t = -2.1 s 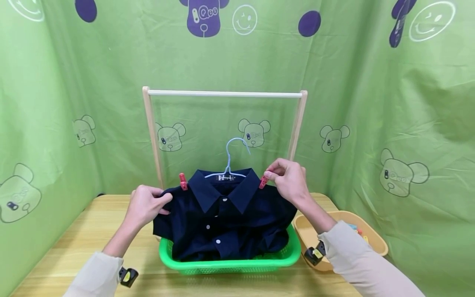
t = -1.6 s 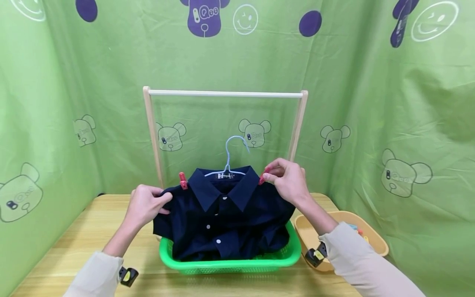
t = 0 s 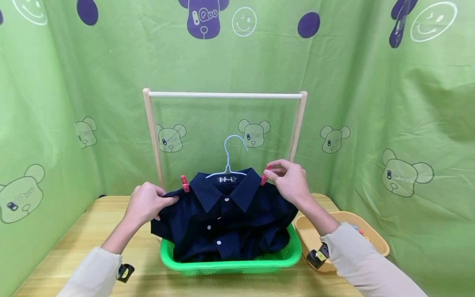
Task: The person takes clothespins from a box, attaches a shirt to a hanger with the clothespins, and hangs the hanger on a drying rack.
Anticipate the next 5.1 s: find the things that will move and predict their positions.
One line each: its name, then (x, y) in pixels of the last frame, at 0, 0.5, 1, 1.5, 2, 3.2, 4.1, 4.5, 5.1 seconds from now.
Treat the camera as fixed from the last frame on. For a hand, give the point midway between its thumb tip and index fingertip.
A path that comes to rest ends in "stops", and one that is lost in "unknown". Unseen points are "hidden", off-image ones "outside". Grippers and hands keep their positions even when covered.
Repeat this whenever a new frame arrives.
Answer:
navy button-up shirt: (226, 217) (226, 217) (226, 216) (225, 214) (223, 207) (220, 190) (223, 185) (225, 188) (227, 194)
light blue wire hanger: (228, 164) (229, 164) (229, 163) (229, 158) (226, 147) (221, 108) (231, 101) (235, 107) (236, 118)
red clothespin: (265, 177) (265, 177) (266, 176) (265, 173) (263, 161) (256, 123) (263, 118) (266, 122) (266, 129)
red clothespin: (185, 184) (185, 184) (185, 183) (183, 178) (180, 166) (174, 127) (189, 117) (195, 123) (198, 136)
left hand: (185, 202) (185, 201) (181, 200) (181, 195) (177, 185) (173, 146) (184, 135) (189, 144) (194, 155)
right hand: (277, 169) (277, 168) (277, 167) (279, 165) (294, 167) (310, 178) (311, 183) stops

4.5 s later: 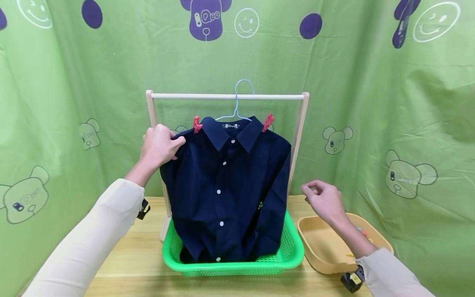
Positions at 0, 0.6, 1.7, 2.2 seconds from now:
light blue wire hanger: (237, 108) (238, 119) stops
red clothespin: (197, 125) (200, 137) (201, 141) (201, 141)
left hand: (191, 145) (196, 156) (194, 162) (179, 169)

